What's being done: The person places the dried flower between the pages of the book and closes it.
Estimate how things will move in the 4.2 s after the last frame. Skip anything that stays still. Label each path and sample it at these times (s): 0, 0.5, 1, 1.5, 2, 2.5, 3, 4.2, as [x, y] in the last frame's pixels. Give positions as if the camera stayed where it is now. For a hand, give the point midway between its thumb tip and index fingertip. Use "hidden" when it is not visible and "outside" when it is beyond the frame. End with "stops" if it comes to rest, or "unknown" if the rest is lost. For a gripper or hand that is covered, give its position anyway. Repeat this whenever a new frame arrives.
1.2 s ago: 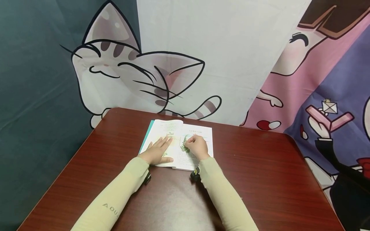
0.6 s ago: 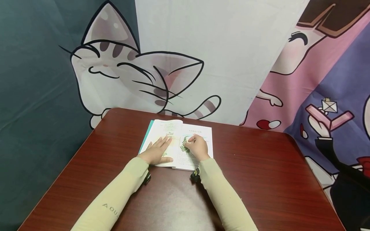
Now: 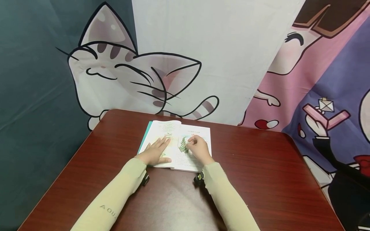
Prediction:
children's book with teal and white cover: [175, 146] [175, 146] [177, 145] [177, 143] [177, 143] [180, 140] [190, 141] [193, 147]
left hand: [170, 150] [167, 148] [160, 144] [151, 139] [146, 136] [155, 129] [175, 134] [192, 155]
right hand: [187, 144] [181, 152] [172, 161] [173, 162] [174, 160] [171, 155] [175, 148] [208, 148]

